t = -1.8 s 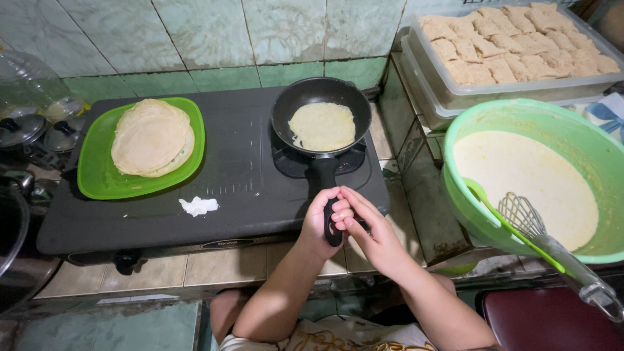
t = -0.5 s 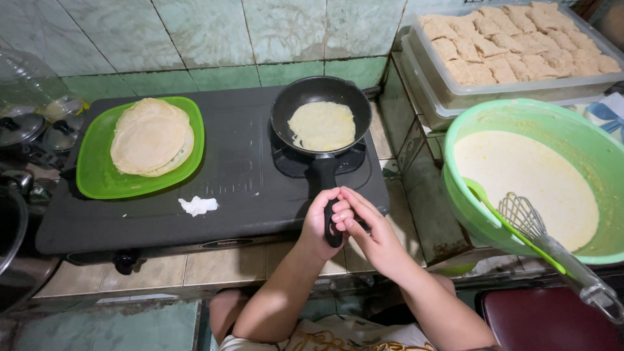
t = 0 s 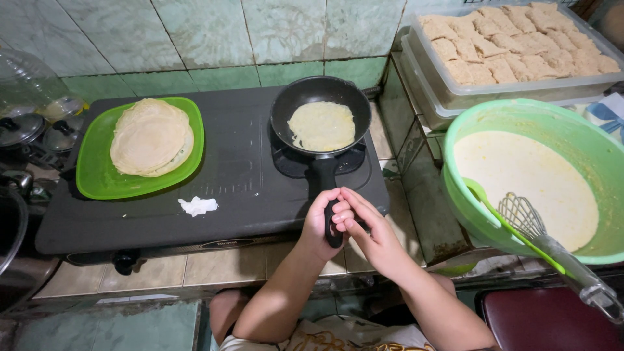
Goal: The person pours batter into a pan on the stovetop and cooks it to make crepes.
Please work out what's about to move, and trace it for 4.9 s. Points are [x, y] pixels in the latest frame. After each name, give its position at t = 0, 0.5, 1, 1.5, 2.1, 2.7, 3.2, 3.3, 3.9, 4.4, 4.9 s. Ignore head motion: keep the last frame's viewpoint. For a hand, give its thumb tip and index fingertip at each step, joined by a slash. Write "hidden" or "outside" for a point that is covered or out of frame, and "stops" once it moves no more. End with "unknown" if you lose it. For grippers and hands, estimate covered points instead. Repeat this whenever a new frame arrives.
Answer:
left hand: [336, 190]/[337, 198] [336, 190]/[339, 198] [337, 191]/[340, 199] [335, 200]/[339, 209] [332, 203]/[335, 217] [331, 202]/[331, 222] [330, 201]/[331, 220] [331, 200]/[331, 222] [330, 199]/[331, 221] stops
right hand: [346, 222]/[343, 191] [349, 222]/[345, 193] [347, 223]/[344, 193] [343, 234]/[344, 200] [338, 238]/[339, 205] stops

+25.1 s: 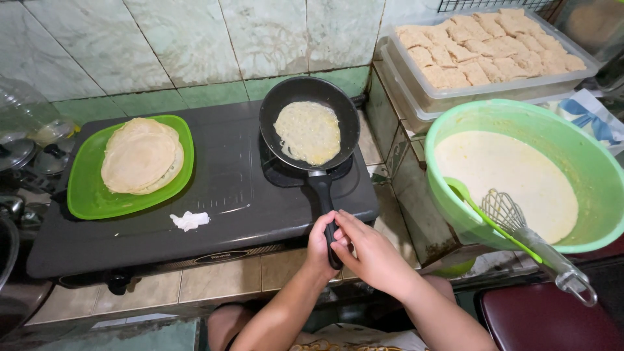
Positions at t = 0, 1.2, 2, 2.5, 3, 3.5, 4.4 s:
left hand: [331, 212]/[334, 231] [331, 213]/[334, 232] [331, 211]/[335, 229] [329, 206]/[333, 225] [328, 200]/[331, 214] [325, 195]/[326, 209] [324, 196]/[326, 209]

